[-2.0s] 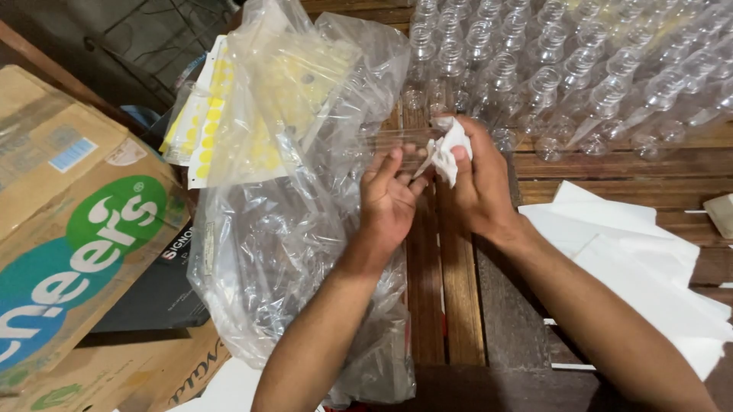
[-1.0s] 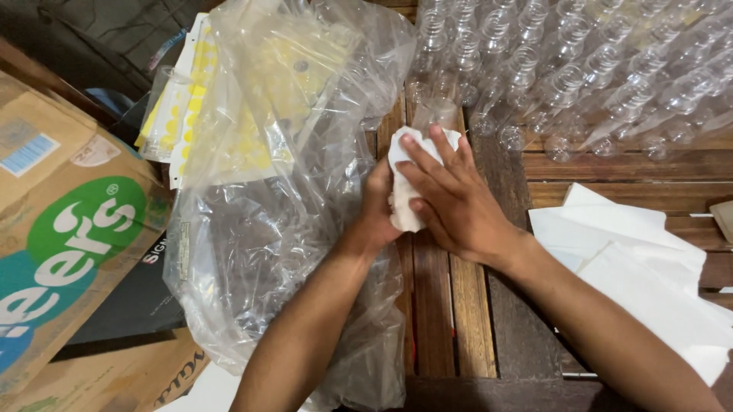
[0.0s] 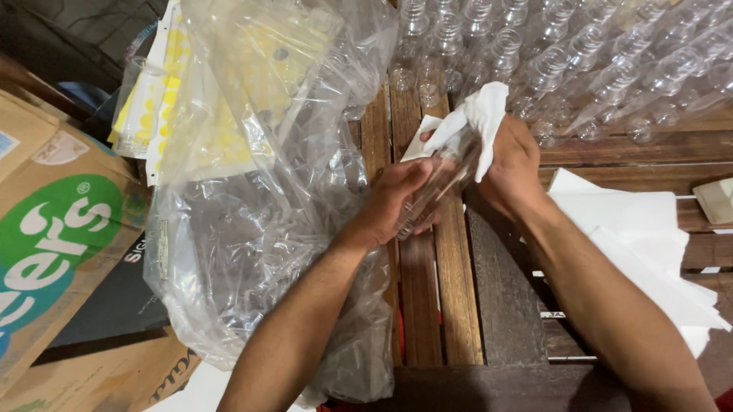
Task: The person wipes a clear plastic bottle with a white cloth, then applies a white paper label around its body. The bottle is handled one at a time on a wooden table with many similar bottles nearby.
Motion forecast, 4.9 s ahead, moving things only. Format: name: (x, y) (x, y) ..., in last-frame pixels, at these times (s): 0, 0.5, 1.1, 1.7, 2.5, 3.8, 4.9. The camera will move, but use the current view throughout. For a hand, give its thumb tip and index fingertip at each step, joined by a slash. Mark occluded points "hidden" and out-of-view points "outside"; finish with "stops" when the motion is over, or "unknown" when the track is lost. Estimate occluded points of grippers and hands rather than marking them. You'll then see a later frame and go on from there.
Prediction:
clear plastic bottle: (435, 187) (423, 165) (399, 147) (398, 131) (396, 139) (389, 129) (385, 130)
crumpled white tissue: (476, 121) (448, 116) (417, 146) (426, 156) (423, 152) (443, 137) (444, 129)
left hand: (421, 169)/(445, 171) (410, 147)/(435, 149) (391, 133)/(403, 137) (400, 134)/(404, 121) (393, 139)/(390, 122) (380, 132)/(383, 119) (397, 136)/(390, 130)
right hand: (480, 116)/(454, 96) (447, 144)/(426, 121) (413, 164)/(417, 127) (441, 148)/(427, 116) (440, 155)/(425, 133) (460, 135)/(460, 110) (445, 140)/(445, 121)

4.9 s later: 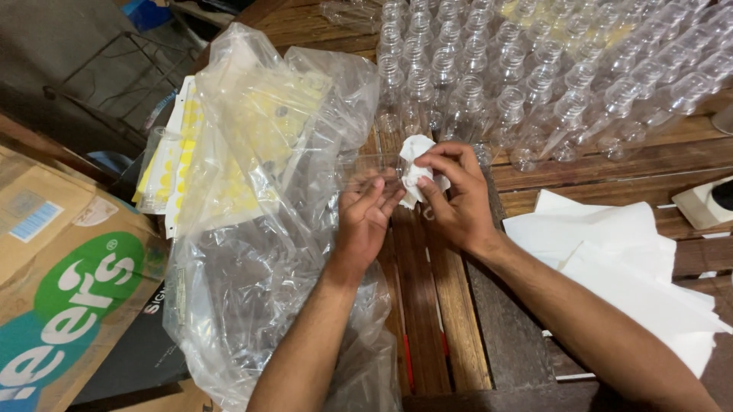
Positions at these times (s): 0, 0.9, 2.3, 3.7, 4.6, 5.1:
clear plastic bottle: (369, 172) (368, 175) (413, 170) (420, 179) (352, 153) (353, 175)
crumpled white tissue: (419, 167) (419, 181) (400, 192) (435, 164) (386, 202) (408, 183)
left hand: (380, 176)/(375, 171) (393, 186)/(380, 160) (379, 175)/(406, 187) (421, 195)/(422, 191) (334, 179)/(364, 169) (381, 178)/(372, 173)
right hand: (421, 176)/(419, 160) (427, 177)/(421, 161) (383, 228)/(379, 222) (444, 161)/(436, 150) (386, 221)/(388, 213) (414, 195)/(423, 169)

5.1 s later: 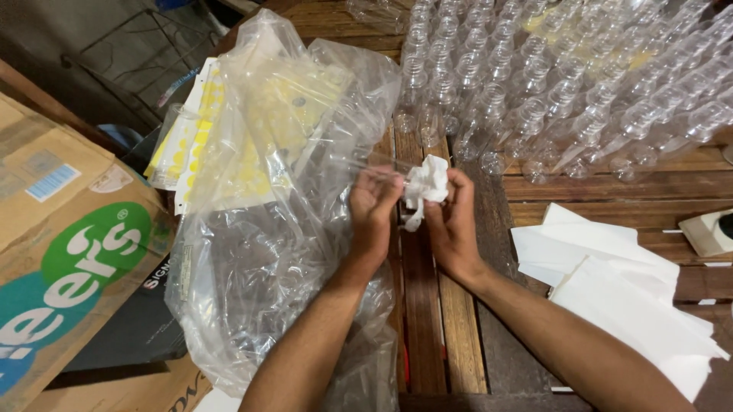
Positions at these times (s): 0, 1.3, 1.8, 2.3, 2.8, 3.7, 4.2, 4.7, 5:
clear plastic bottle: (372, 172) (386, 173) (379, 174) (385, 175) (385, 176) (399, 181) (411, 181) (425, 175) (416, 184)
crumpled white tissue: (426, 185) (428, 192) (426, 181) (426, 183) (429, 191) (442, 189) (459, 181) (470, 171) (466, 176)
left hand: (402, 177)/(392, 171) (402, 178)/(398, 164) (399, 176)/(394, 169) (399, 175)/(396, 164) (400, 180)/(403, 164) (419, 195)/(409, 166) (391, 170)/(385, 175) (409, 194)/(400, 163) (394, 176)/(391, 181)
right hand: (430, 198)/(442, 173) (426, 194)/(426, 174) (414, 206)/(424, 161) (425, 193)/(423, 165) (418, 197)/(422, 183) (459, 173)/(429, 192) (474, 169)/(457, 203) (493, 157)/(466, 175) (483, 165)/(464, 196)

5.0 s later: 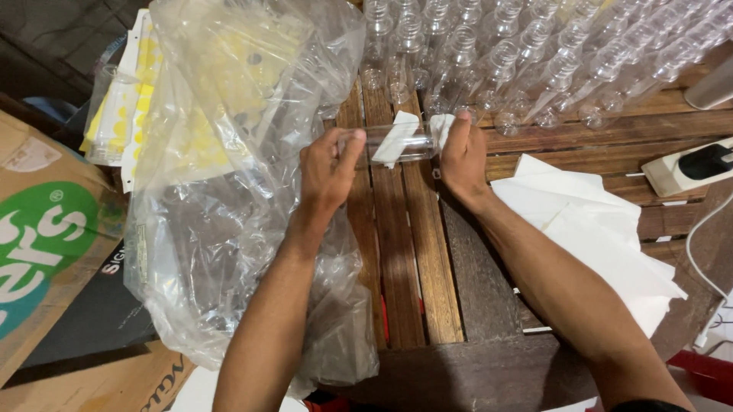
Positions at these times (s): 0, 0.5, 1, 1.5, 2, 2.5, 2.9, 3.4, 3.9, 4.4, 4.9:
clear plastic bottle: (389, 144) (397, 134) (391, 131) (413, 140) (376, 130) (407, 167) (397, 129) (413, 172) (421, 152) (431, 138) (436, 139)
crumpled white tissue: (441, 133) (441, 131) (446, 128) (468, 121) (404, 140) (408, 141) (377, 181) (443, 138) (463, 127) (476, 123) (485, 118)
left hand: (364, 136)/(362, 143) (379, 148)/(367, 116) (347, 129)/(353, 115) (372, 146)/(378, 138) (415, 172)/(397, 139) (403, 169)/(425, 165) (382, 153)/(418, 157) (394, 168)/(411, 161) (391, 166)/(400, 153) (388, 167)/(385, 143) (388, 163)/(388, 138)
right hand: (459, 119)/(440, 154) (456, 107)/(437, 137) (469, 102)/(446, 134) (484, 103)/(455, 130) (408, 142)/(396, 111) (418, 129)/(395, 101) (376, 175)/(346, 162) (444, 101)/(427, 116) (471, 85)/(467, 81) (500, 78)/(504, 62) (505, 77)/(508, 64)

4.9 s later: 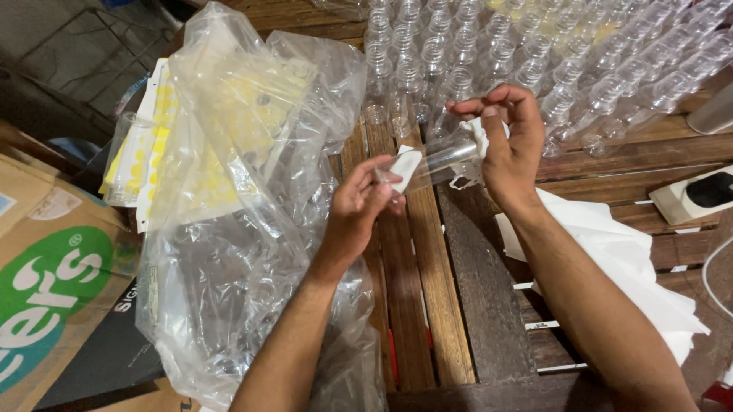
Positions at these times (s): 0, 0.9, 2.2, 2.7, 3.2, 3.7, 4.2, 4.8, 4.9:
clear plastic bottle: (431, 162) (427, 169) (390, 181) (399, 229) (380, 231) (380, 208) (370, 162) (617, 140) (621, 139)
crumpled white tissue: (476, 142) (472, 146) (430, 195) (426, 192) (412, 190) (415, 175) (436, 169) hidden hidden
left hand: (386, 186)/(386, 162) (393, 196)/(392, 173) (353, 165)/(368, 148) (410, 204)/(419, 189) (394, 184)/(404, 209) (367, 180)/(391, 166) (333, 163)/(342, 154) (358, 170)/(363, 163) (360, 172)/(364, 165)
right hand: (493, 104)/(495, 92) (482, 110)/(481, 96) (407, 175)/(387, 149) (412, 151)/(386, 143) (403, 168)/(369, 159) (406, 154)/(392, 149) (403, 180)/(408, 142) (624, 114)/(649, 101) (620, 120)/(644, 101)

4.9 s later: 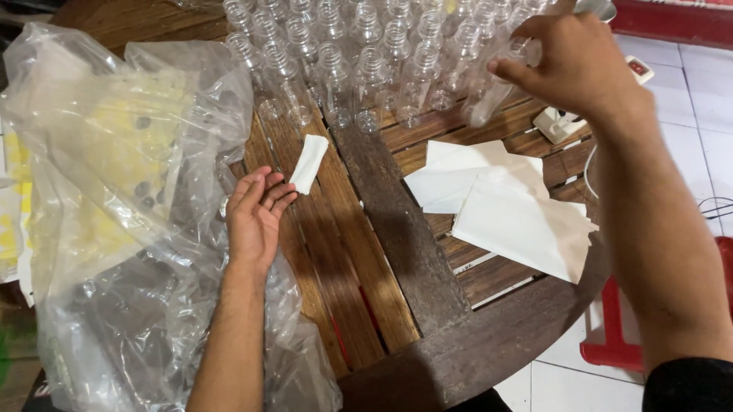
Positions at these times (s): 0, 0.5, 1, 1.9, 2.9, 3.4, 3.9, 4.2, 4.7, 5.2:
crumpled white tissue: hidden hidden hidden hidden hidden hidden (386, 204) (365, 191) (377, 252) (377, 252)
large clear plastic bag: (147, 235) (147, 235) (147, 235) (153, 283) (206, 270) (247, 251) (209, 288) stops
clear plastic bottle: hidden hidden hidden hidden hidden (302, 315) (325, 227) (275, 235) (279, 198) (263, 195)
folded white paper strip: (308, 164) (308, 164) (308, 164) (308, 164) (308, 164) (308, 164) (308, 164) (308, 164) (314, 180) (331, 186)
left hand: (263, 180)/(267, 170) (267, 180)/(270, 172) (315, 189)/(312, 186) (158, 374)/(112, 357) (131, 281)/(68, 279) (133, 251)/(110, 238) (202, 300)/(229, 185) (306, 256)/(305, 228) (247, 167)/(265, 163) (247, 180)/(278, 173)
right hand: (490, 67)/(508, 43) (493, 71)/(512, 29) (410, 155)/(403, 113) (296, 306)/(300, 297) (179, 340)/(151, 320) (298, 328)/(273, 307) (370, 235)/(338, 189) (349, 208)/(326, 173) (326, 188)/(307, 185) (332, 207)/(320, 178)

